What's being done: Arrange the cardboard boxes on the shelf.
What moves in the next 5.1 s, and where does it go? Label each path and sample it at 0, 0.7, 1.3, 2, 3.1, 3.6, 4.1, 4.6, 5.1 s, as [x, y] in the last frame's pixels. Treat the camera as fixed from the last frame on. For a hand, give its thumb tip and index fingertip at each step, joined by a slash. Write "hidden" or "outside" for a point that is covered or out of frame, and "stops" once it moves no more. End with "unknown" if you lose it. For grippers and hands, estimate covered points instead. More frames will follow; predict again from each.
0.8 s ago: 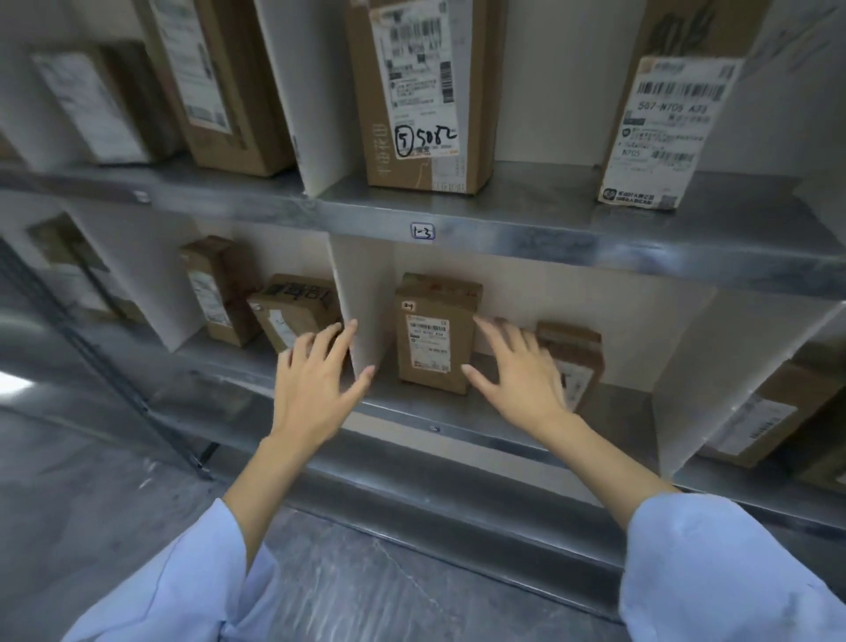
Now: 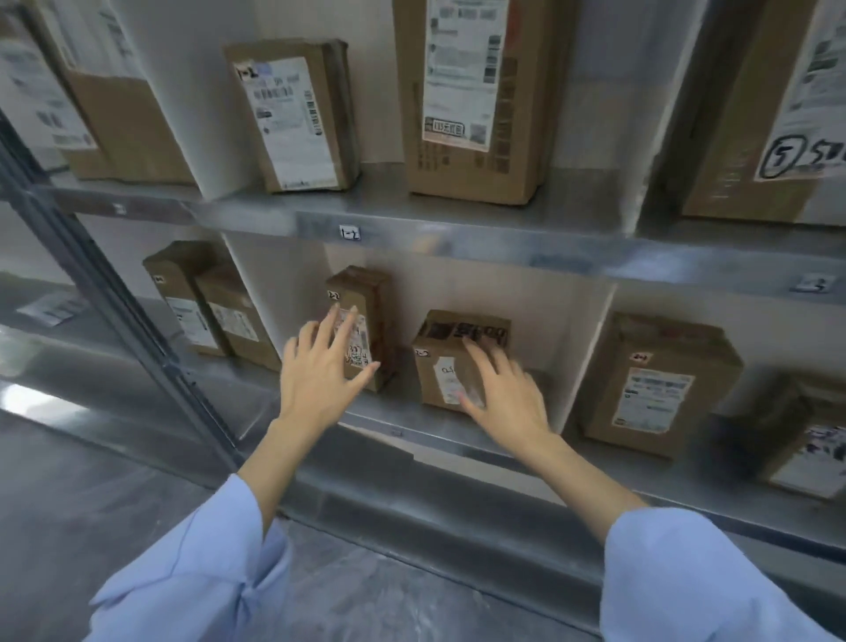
left hand: [374, 363]/[349, 318] [355, 340]/[348, 295] [357, 337]/[346, 290] [298, 292]/[295, 246] [294, 184]/[251, 91] [296, 185]/[262, 99] [211, 191]/[183, 126] [55, 282]/[15, 217] [103, 303]/[77, 257]
right hand: [457, 388]/[470, 335] [480, 387]/[490, 345] [477, 376]/[492, 342] [408, 324]/[434, 286] [491, 196]/[514, 93] [494, 196]/[519, 107] [383, 218]/[428, 134] [178, 291]/[209, 216] [165, 320]/[190, 275]

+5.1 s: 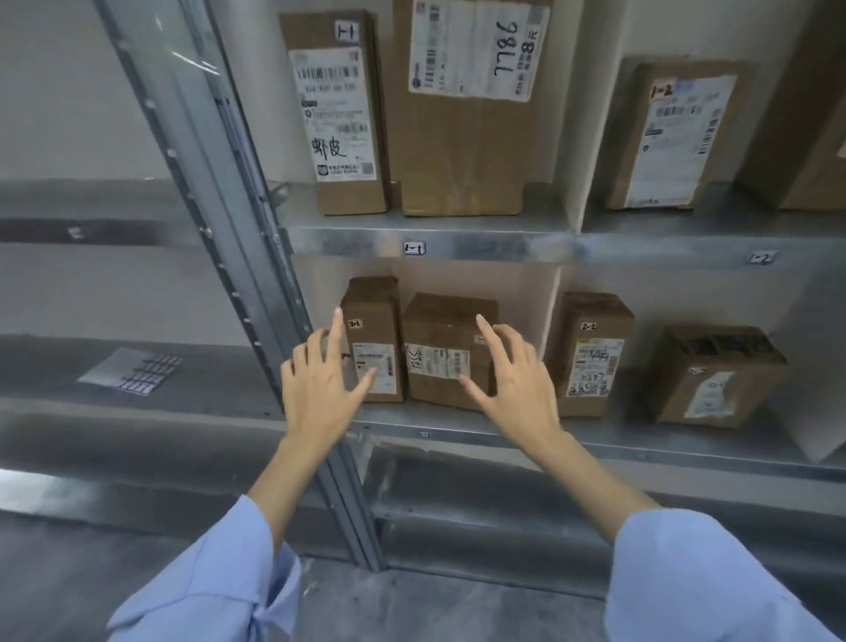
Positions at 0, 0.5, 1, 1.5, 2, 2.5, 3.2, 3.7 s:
left hand: [375, 363]/[331, 311] [381, 391]/[357, 353] [381, 398]/[357, 365] [382, 404]/[359, 369] [363, 317]/[338, 274] [346, 208]/[312, 141] [348, 209]/[310, 134] [353, 194]/[323, 146]
right hand: [462, 374]/[483, 319] [467, 402]/[481, 366] [467, 406]/[483, 375] [463, 408]/[481, 378] [444, 329]/[461, 296] [475, 204]/[489, 158] [479, 210]/[491, 157] [480, 205]/[501, 159]

